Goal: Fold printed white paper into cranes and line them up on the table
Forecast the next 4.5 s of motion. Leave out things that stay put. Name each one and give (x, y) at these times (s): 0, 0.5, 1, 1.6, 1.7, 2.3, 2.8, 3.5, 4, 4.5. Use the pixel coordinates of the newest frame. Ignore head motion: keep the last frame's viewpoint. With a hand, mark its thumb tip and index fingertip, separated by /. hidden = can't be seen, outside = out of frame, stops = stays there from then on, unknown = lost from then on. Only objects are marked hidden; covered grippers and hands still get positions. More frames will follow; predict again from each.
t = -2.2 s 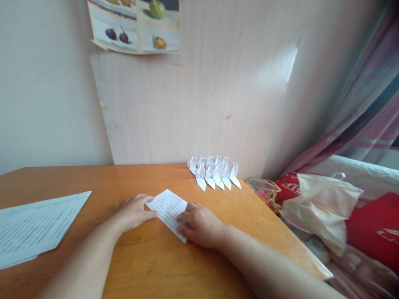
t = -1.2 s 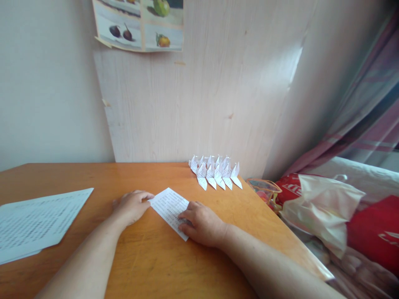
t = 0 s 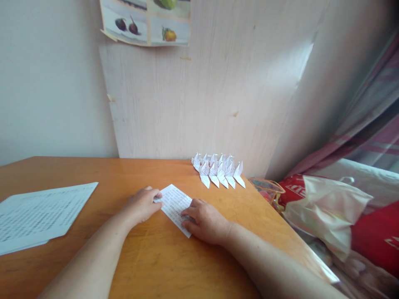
printed white paper sheet: (178, 208) (179, 210) (179, 208) (179, 209) (180, 209) (180, 209) (180, 210) (187, 213) stops
left hand: (161, 203)/(160, 199) (160, 201)/(160, 197) (167, 210)/(163, 200) (169, 212)/(164, 200) (169, 213)/(164, 200) (170, 213)/(164, 201) (170, 213)/(164, 201) (176, 217)/(171, 201) stops
right hand: (184, 225)/(183, 220) (185, 224)/(182, 220) (177, 225)/(173, 222) (178, 231)/(179, 230) (179, 231)/(180, 231) (187, 241)/(190, 242) (187, 236)/(192, 240) (202, 205)/(196, 201) (201, 206)/(194, 202) (201, 200)/(193, 197)

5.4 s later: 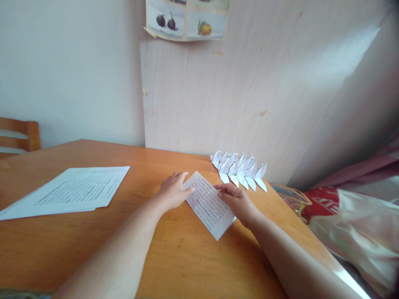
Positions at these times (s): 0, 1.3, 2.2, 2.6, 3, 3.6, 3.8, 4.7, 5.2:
printed white paper sheet: (209, 205) (208, 221) (198, 211) (199, 214) (200, 212) (200, 212) (200, 212) (201, 192) (206, 193)
left hand: (194, 188)/(189, 174) (203, 183)/(198, 193) (188, 199)/(176, 196) (185, 204)/(194, 193) (183, 206)/(200, 203) (186, 206)/(202, 204) (188, 206)/(202, 204) (161, 155)/(167, 163) (199, 182)/(200, 182)
right hand: (218, 194)/(215, 190) (221, 186)/(211, 187) (217, 200)/(213, 195) (219, 198)/(213, 193) (230, 198)/(215, 192) (228, 213)/(215, 193) (226, 215)/(212, 204) (217, 196)/(230, 206) (222, 194)/(223, 200)

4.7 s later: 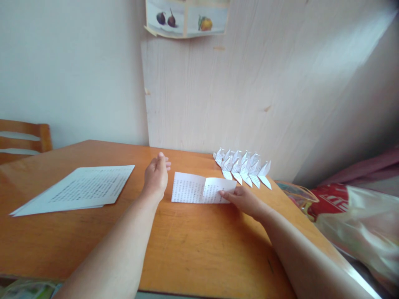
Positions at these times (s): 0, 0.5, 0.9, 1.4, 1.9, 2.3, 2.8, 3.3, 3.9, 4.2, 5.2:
printed white paper sheet: (204, 189) (209, 191) (208, 192) (206, 196) (206, 205) (205, 205) (206, 208) (207, 206) (212, 206) stops
left hand: (164, 154)/(170, 161) (202, 179)/(203, 179) (210, 207)/(215, 197) (210, 214)/(214, 204) unknown
right hand: (220, 193)/(233, 203) (224, 192)/(226, 198) (225, 192)/(230, 185) (220, 204)/(219, 204) (225, 210)/(222, 208) (225, 213)/(220, 211) (226, 215)/(220, 210) (227, 213)/(220, 210) (219, 215)/(227, 212) (219, 218)/(228, 213) (229, 212)/(235, 208)

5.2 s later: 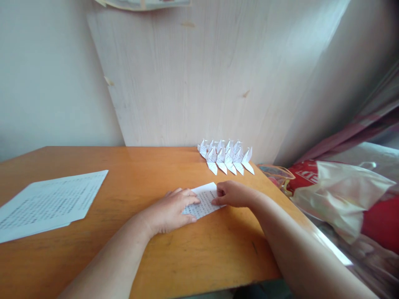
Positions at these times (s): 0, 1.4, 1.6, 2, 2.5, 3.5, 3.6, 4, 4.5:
printed white paper sheet: (198, 202) (195, 194) (197, 201) (195, 201) (194, 201) (193, 199) (194, 198) (193, 196) (191, 195)
left hand: (195, 220)/(204, 206) (175, 202)/(179, 184) (175, 198)/(182, 188) (185, 205)/(190, 202) (184, 208)/(190, 203) (186, 210)/(188, 209) (186, 209)/(188, 209) (182, 204)/(187, 204) (182, 208)/(185, 205)
right hand: (215, 205)/(221, 199) (211, 194)/(208, 187) (211, 190)/(210, 184) (208, 215)/(206, 202) (216, 229)/(208, 213) (217, 229)/(206, 212) (219, 223)/(207, 211) (222, 209)/(212, 206) (207, 196)/(211, 196)

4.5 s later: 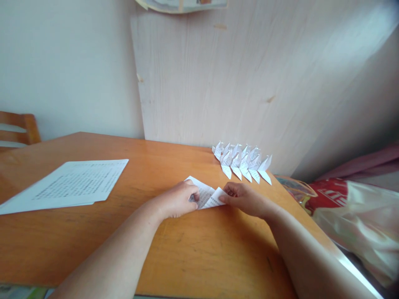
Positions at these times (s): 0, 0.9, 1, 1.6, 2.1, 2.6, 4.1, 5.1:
left hand: (195, 206)/(197, 204) (203, 203)/(198, 204) (202, 205)/(198, 203) (201, 197)/(197, 204) (201, 206)/(198, 202) (201, 206)/(202, 197) (198, 204)/(210, 192) (204, 204)/(211, 195)

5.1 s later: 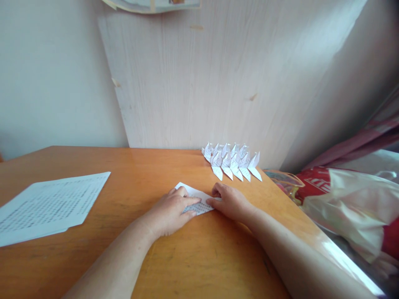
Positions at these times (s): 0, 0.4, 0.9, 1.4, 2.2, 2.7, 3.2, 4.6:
right hand: (210, 201)/(214, 197) (210, 201)/(214, 197) (211, 201)/(215, 197) (214, 197)/(211, 191) (197, 252)/(202, 209) (198, 252)/(202, 210) unknown

